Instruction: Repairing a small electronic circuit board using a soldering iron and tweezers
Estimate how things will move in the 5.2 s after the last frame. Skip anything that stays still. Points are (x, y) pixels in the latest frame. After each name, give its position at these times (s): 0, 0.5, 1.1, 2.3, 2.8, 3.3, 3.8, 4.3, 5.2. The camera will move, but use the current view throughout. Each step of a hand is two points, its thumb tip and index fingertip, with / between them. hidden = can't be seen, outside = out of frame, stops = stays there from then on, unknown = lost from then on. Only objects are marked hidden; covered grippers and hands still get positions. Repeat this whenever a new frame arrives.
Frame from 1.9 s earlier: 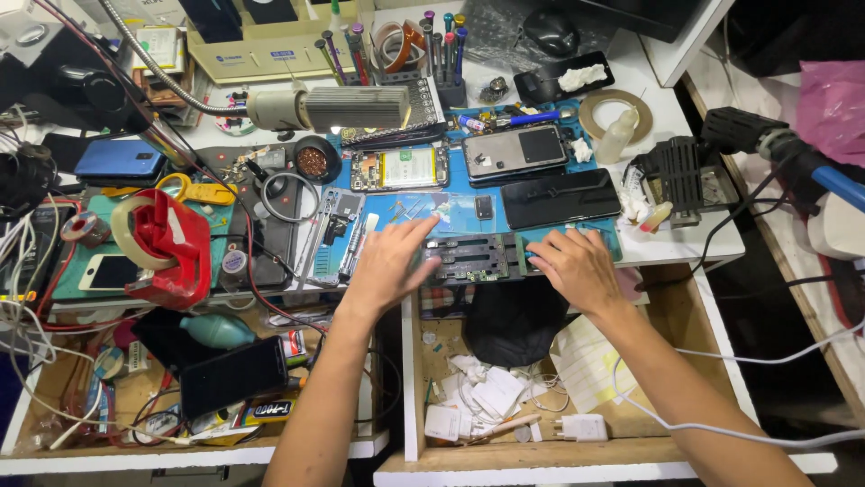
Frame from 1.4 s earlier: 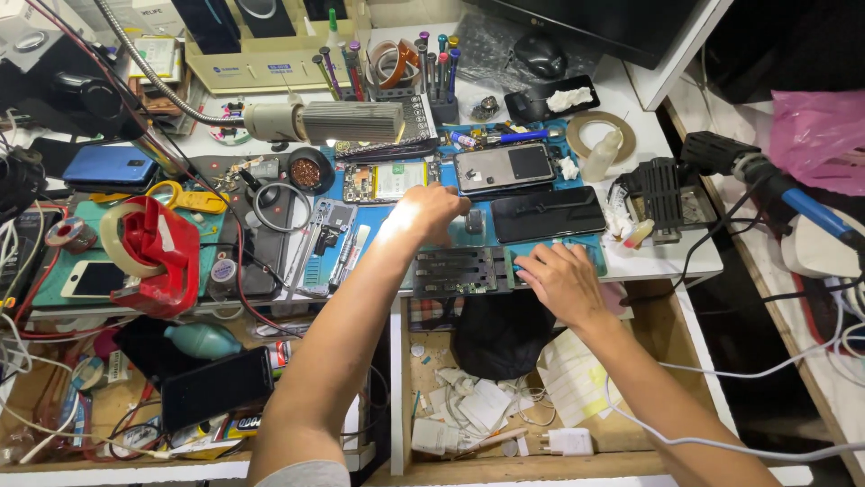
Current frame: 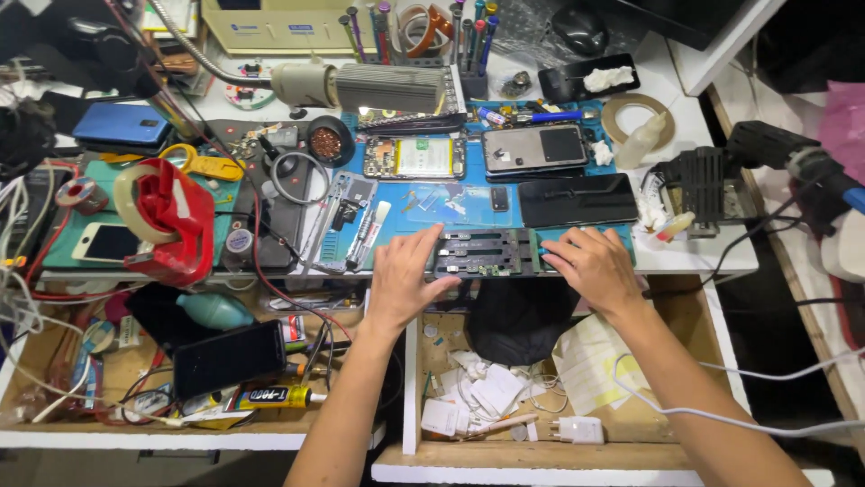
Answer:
left hand: (456, 285)/(441, 225) (454, 282)/(444, 217) (497, 281)/(498, 265) (493, 281)/(493, 257) (466, 279)/(461, 250) (467, 277)/(461, 255) (485, 283)/(481, 259) (487, 277)/(487, 254) (499, 277)/(500, 269)

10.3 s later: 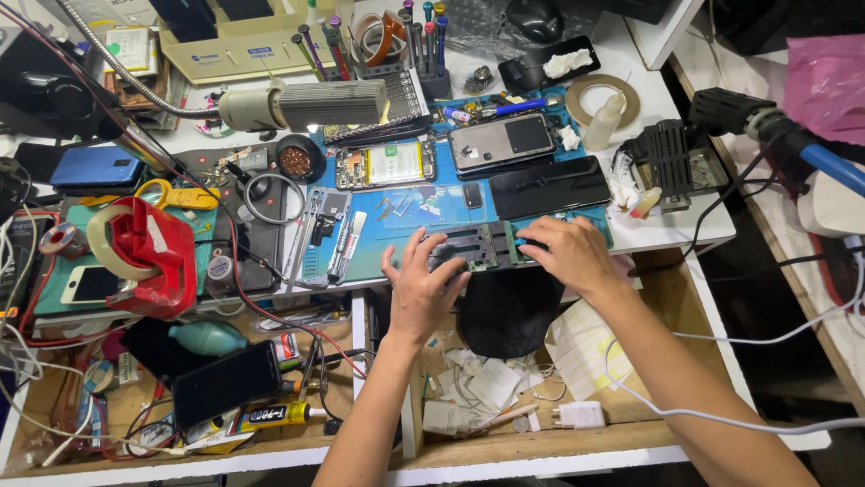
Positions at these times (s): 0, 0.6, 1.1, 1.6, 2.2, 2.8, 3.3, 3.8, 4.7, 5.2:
left hand: (468, 271)/(461, 262) (482, 273)/(476, 266) (483, 270)/(479, 264) (466, 272)/(460, 262) (482, 269)/(479, 267) (470, 273)/(465, 255) (464, 271)/(459, 264) (464, 283)/(469, 271) (468, 275)/(463, 268) (457, 289)/(453, 269)
right hand: (521, 248)/(519, 236) (520, 245)/(518, 236) (518, 247)/(518, 236) (519, 248)/(516, 233) (519, 246)/(518, 236) (520, 249)/(520, 232) (520, 249)/(519, 235) (520, 254)/(516, 236) (518, 251)/(518, 242) (544, 252)/(535, 226)

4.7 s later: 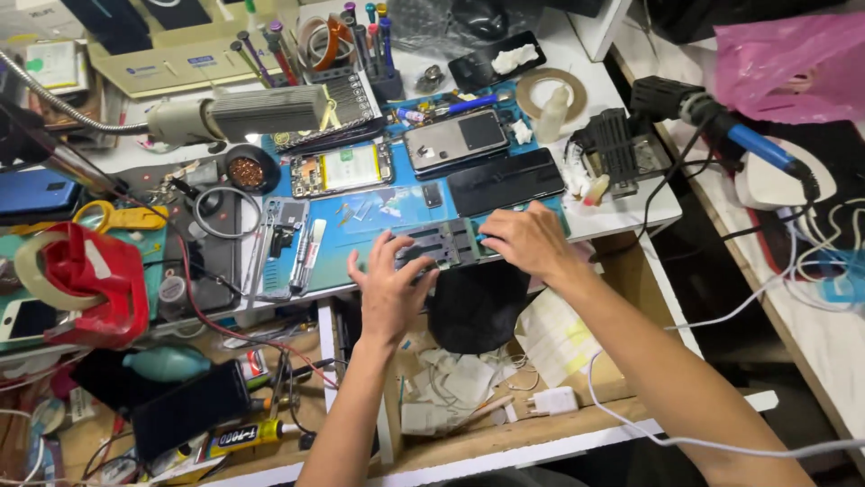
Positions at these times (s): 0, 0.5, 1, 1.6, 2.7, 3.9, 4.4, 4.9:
small green circuit board: (443, 265) (443, 265) (443, 265) (443, 265) hidden (445, 263) (438, 258) (426, 315)
left hand: (435, 271)/(429, 264) (425, 285)/(419, 265) (425, 278)/(426, 272) (446, 268)/(439, 260) (447, 269)/(443, 264) (442, 270)/(441, 261) (437, 267)/(433, 257) (416, 311)/(433, 305)
right hand: (483, 243)/(482, 234) (507, 242)/(496, 217) (546, 247)/(533, 237) (540, 250)/(525, 242) (484, 242)/(482, 229) stops

